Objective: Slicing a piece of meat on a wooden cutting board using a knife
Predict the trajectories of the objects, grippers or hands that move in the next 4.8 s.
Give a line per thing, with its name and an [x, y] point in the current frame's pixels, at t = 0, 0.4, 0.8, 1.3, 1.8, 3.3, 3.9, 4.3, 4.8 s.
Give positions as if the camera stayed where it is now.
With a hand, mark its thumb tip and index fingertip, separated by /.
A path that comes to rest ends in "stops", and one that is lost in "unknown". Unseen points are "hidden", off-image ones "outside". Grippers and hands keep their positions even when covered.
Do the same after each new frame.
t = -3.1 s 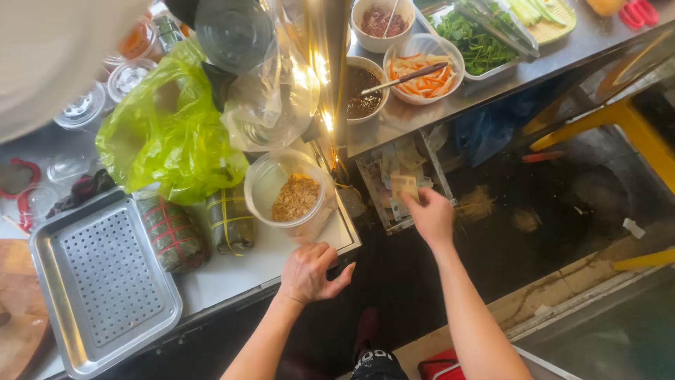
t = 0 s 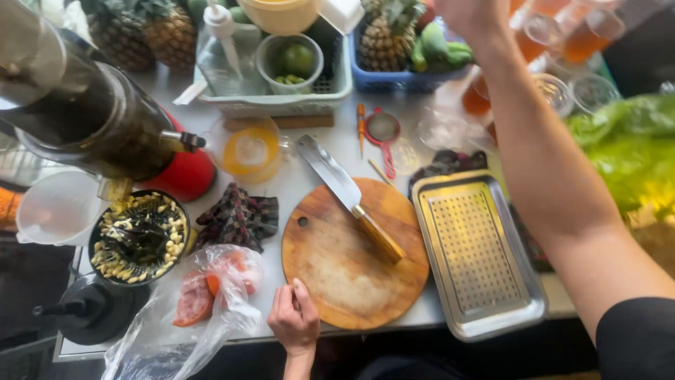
perforated metal tray: [477, 253] [477, 253] [477, 253] [484, 261] [507, 234] [512, 240] stops
knife with wooden handle: [346, 193] [346, 193] [346, 193] [346, 193] [346, 193] [424, 229] [376, 263] [373, 262] [376, 270]
leaf-wrapped roll with red string: [549, 239] [549, 239] [549, 239] [584, 252] [593, 285] [373, 231] [372, 243] [377, 241] [376, 234]
left hand: [295, 286]/[299, 307] [302, 285]/[303, 302] [330, 294]/[330, 313] [452, 301]/[436, 295] [508, 282]/[498, 294] [366, 271]/[349, 218] [352, 287]/[330, 246] [353, 277]/[343, 241] [353, 277]/[337, 237]

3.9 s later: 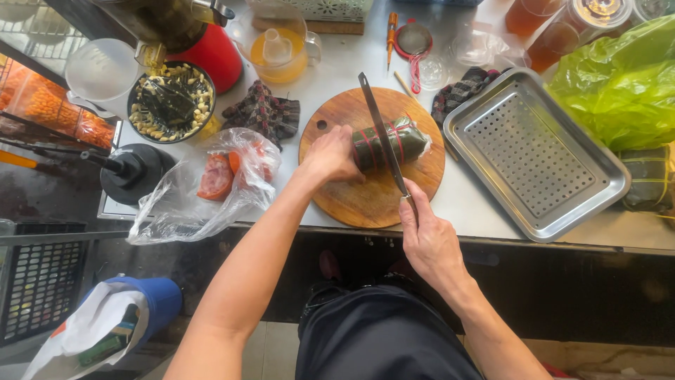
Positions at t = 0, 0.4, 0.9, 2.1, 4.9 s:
knife with wooden handle: [389, 153] [386, 154] [388, 165] [387, 171] [581, 158]
leaf-wrapped roll with red string: [388, 145] [394, 143] [396, 143] [410, 47] [410, 47]
half roll with red string: hidden hidden hidden [346, 140] [368, 52]
leaf-wrapped roll with yellow string: [648, 178] [648, 178] [648, 178] [648, 178] [409, 139]
left hand: [363, 184]/[347, 147] [365, 175]/[360, 143] [366, 180]/[354, 143] [360, 162]/[337, 132] [392, 130]/[369, 115]
right hand: [403, 204]/[400, 182] [397, 206]/[396, 184] [396, 220]/[400, 199] [399, 212]/[399, 199] [518, 203]/[513, 187]

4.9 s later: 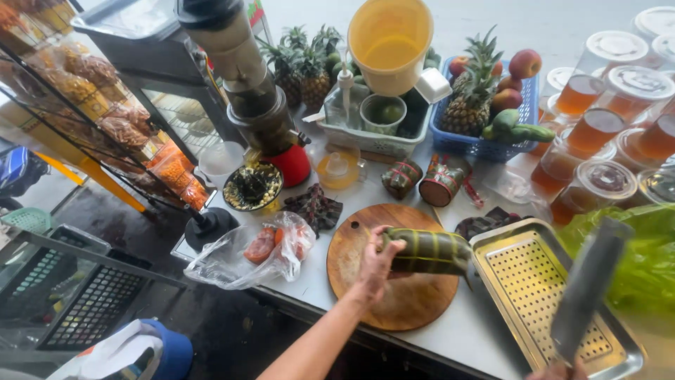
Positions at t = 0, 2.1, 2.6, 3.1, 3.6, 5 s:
knife with wooden handle: [582, 306] hidden hidden [397, 251] [388, 265] [388, 283]
leaf-wrapped roll with yellow string: [425, 252] [381, 233] [390, 236] [386, 252] [392, 254] [397, 255]
left hand: [404, 238]/[391, 223] [371, 242]/[371, 229] [376, 248]/[379, 236] [383, 286]/[368, 241] [380, 295]/[364, 251] [380, 293]/[363, 250]

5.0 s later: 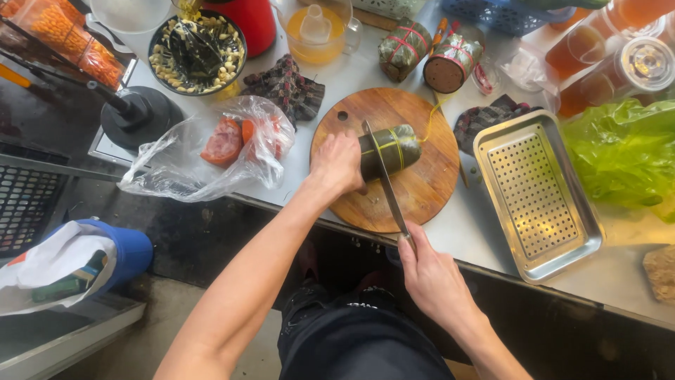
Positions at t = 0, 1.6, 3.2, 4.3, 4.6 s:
knife with wooden handle: [387, 188] [423, 164] hidden [414, 168] [413, 168]
leaf-wrapped roll with yellow string: [386, 151] [477, 103] stops
orange-skinned piece of meat: [223, 142] [223, 142] [404, 162] [400, 155] [400, 154]
left hand: [367, 194]/[347, 145] [373, 98]/[368, 76] [393, 174]/[405, 161] [399, 161]/[386, 140] [399, 162]/[385, 142]
right hand: [400, 238]/[399, 221] [427, 207]/[447, 181] unknown

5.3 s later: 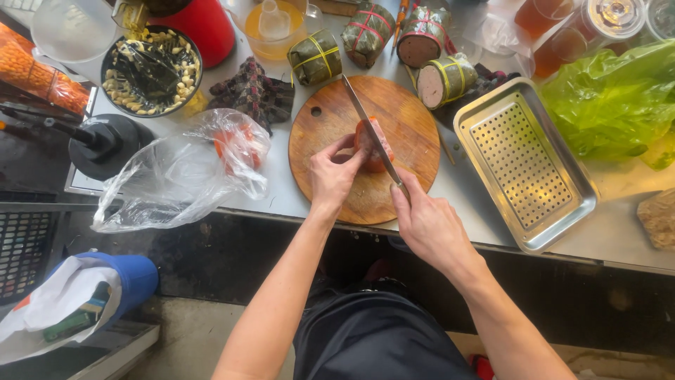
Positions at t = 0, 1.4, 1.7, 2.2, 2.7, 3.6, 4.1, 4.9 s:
knife with wooden handle: [378, 142] [374, 142] [388, 169] [396, 167] [399, 177] [420, 176] [388, 181] [374, 193]
orange-skinned piece of meat: [371, 145] [373, 138] [372, 137] [357, 147] [357, 157] [360, 162] [361, 159] [354, 157]
left hand: [376, 144]/[361, 131] [368, 148]/[356, 134] [369, 147]/[357, 134] [358, 147]/[344, 137] [366, 171]/[345, 139] [403, 226]/[405, 222] [367, 175]/[361, 153] [359, 174]/[355, 156]
right hand: [398, 193]/[392, 176] [392, 184]/[388, 175] [406, 210]/[401, 198] [416, 207]/[410, 194] [413, 219]/[407, 199] [422, 222]/[425, 193] [404, 230]/[405, 202] [388, 246]/[391, 224]

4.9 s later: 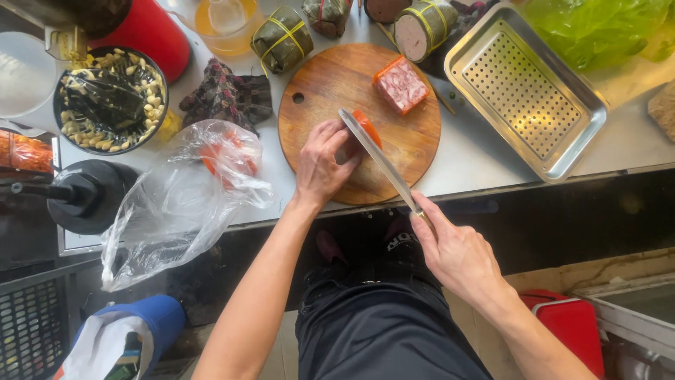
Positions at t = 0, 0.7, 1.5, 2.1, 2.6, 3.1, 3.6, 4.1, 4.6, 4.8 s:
knife with wooden handle: [386, 169] [365, 132] [378, 139] [360, 131] [364, 133] [389, 134] [372, 152] [362, 138] [363, 132] [385, 161]
right hand: [417, 218]/[411, 195] [395, 177]/[389, 162] [412, 188]/[405, 170] [391, 178]/[385, 163] [394, 177]/[389, 164] [410, 174]/[401, 162] [408, 201]/[400, 183] [397, 187]/[392, 167] [396, 178]/[388, 165] [416, 204]/[408, 187]

